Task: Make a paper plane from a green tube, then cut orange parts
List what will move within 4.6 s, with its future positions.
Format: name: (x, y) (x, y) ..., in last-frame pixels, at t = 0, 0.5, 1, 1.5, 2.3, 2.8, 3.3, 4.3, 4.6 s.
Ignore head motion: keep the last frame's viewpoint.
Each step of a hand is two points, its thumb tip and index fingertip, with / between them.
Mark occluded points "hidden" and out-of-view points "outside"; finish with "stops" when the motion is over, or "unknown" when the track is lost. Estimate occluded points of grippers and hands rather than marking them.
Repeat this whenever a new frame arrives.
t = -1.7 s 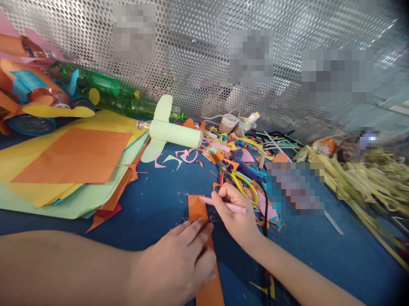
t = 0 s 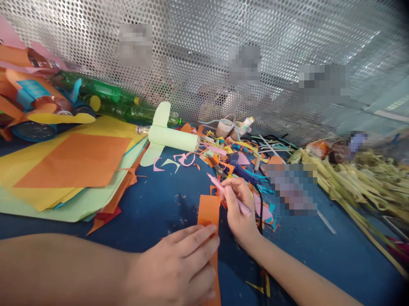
orange paper strip: (209, 247) (214, 259) (211, 259) (197, 231) (205, 238) (210, 235) stops
pink pen: (229, 195) (227, 194) (228, 194) (225, 194) (222, 196) (218, 197) (216, 201) stops
left hand: (213, 286)/(210, 267) (211, 278)/(207, 264) (209, 299)/(209, 289) (201, 276)/(197, 263) (204, 249)/(202, 245) (204, 242)/(201, 238) (205, 245)/(201, 240) stops
right hand: (227, 186)/(222, 188) (225, 186)/(220, 188) (226, 185)/(221, 187) (224, 184)/(220, 189) (212, 194)/(208, 189) (213, 193)/(209, 187) (206, 194)/(213, 201) (203, 195)/(210, 203) (206, 192)/(214, 201)

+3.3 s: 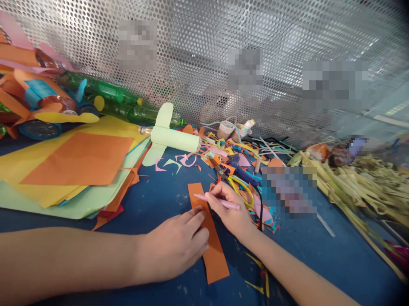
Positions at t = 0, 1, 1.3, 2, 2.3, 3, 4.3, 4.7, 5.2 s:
pink pen: (217, 201) (214, 202) (217, 199) (225, 203) (231, 199) (225, 195) (199, 207) (200, 215) (207, 194)
left hand: (206, 244)/(202, 240) (205, 244)/(202, 238) (204, 246)/(201, 240) (206, 245)/(201, 240) (206, 243)/(202, 240) (197, 194)/(198, 198) (189, 180)/(192, 193) (188, 178)/(190, 194) (188, 174)/(194, 181)
right hand: (207, 194)/(214, 202) (204, 195)/(211, 203) (207, 192)/(215, 201) (215, 193)/(226, 203) (223, 186)/(230, 198) (229, 182)/(233, 197) (203, 200)/(204, 209) (192, 217)/(199, 218) (210, 197)/(210, 198)

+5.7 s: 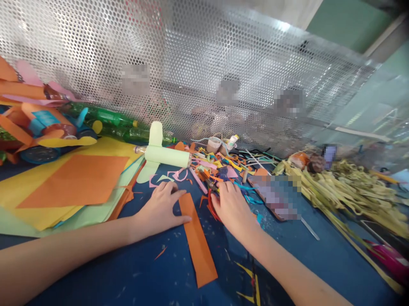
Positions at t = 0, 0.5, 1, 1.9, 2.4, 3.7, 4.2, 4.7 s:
orange paper strip: (197, 238) (189, 227) (186, 213) (182, 211) (180, 212) (183, 210) (183, 209) (177, 204)
red and yellow scissors: (213, 196) (218, 195) (215, 198) (206, 208) (205, 207) hidden (205, 208) (206, 205)
left hand: (190, 219)/(187, 192) (186, 200)/(187, 180) (184, 185)/(187, 180) (186, 180)/(190, 181) (183, 179)/(188, 179) (184, 182)/(188, 180) (184, 181)/(188, 180) (181, 178)/(185, 182)
right hand: (214, 194)/(216, 189) (218, 194)/(224, 198) unknown

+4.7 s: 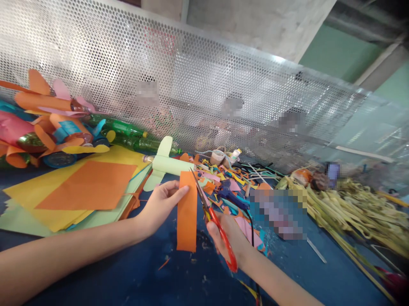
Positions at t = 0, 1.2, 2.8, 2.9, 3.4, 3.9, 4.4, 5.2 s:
orange paper strip: (187, 211) (178, 193) (163, 195) (163, 195) (161, 189) (167, 181) (169, 178) (165, 169)
red and yellow scissors: (211, 215) (211, 216) hidden (208, 225) (210, 223) (209, 220) stops
left hand: (189, 187)/(192, 191) (204, 220)/(205, 228) (189, 196)/(192, 210) (189, 196)/(192, 210) (186, 193)/(187, 209) (183, 189)/(184, 200) (180, 182)/(182, 185) (179, 178)/(182, 177)

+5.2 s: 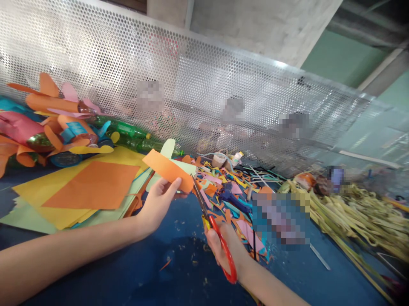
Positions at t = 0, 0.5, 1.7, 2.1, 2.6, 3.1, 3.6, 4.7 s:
orange paper strip: (169, 170) (171, 169) (176, 171) (177, 172) (180, 177) (192, 196) (187, 207) (188, 224)
red and yellow scissors: (209, 219) (208, 219) (210, 218) (211, 218) (211, 218) (217, 208) (208, 215) (211, 222)
left hand: (182, 179)/(185, 178) (180, 178)/(185, 178) (187, 183)/(190, 183) (187, 184)/(189, 184) (186, 183)/(186, 187) (198, 201)/(200, 207) (190, 188)/(193, 195) (196, 195)/(198, 205)
right hand: (205, 228)/(216, 244) (202, 230)/(217, 241) (208, 233)/(207, 244) (209, 230)/(212, 241) (205, 228)/(216, 236) (201, 216)/(212, 218) (194, 231)/(205, 228) (206, 232)/(204, 233)

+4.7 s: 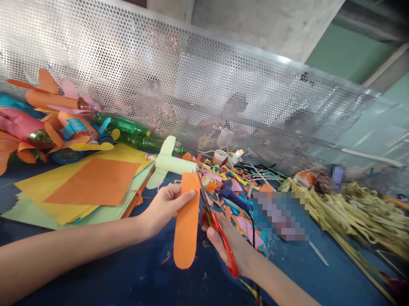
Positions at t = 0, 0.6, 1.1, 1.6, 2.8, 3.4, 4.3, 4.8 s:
orange paper strip: (187, 220) (189, 223) (192, 225) (193, 222) (178, 191) (173, 198) (167, 195) (164, 193)
red and yellow scissors: (211, 218) (211, 219) (212, 220) (213, 219) (217, 210) (215, 216) (210, 221) (211, 222)
left hand: (196, 191)/(198, 201) (198, 195)/(197, 204) (199, 198)/(200, 204) (199, 198)/(201, 204) (184, 174)/(189, 174) (192, 189)/(201, 199) unknown
right hand: (206, 228)/(204, 229) (203, 227)/(202, 231) (207, 224)/(210, 242) (207, 223)/(201, 236) (216, 207)/(219, 227) (222, 219)/(213, 240) (208, 225)/(207, 245) (209, 228)/(208, 245)

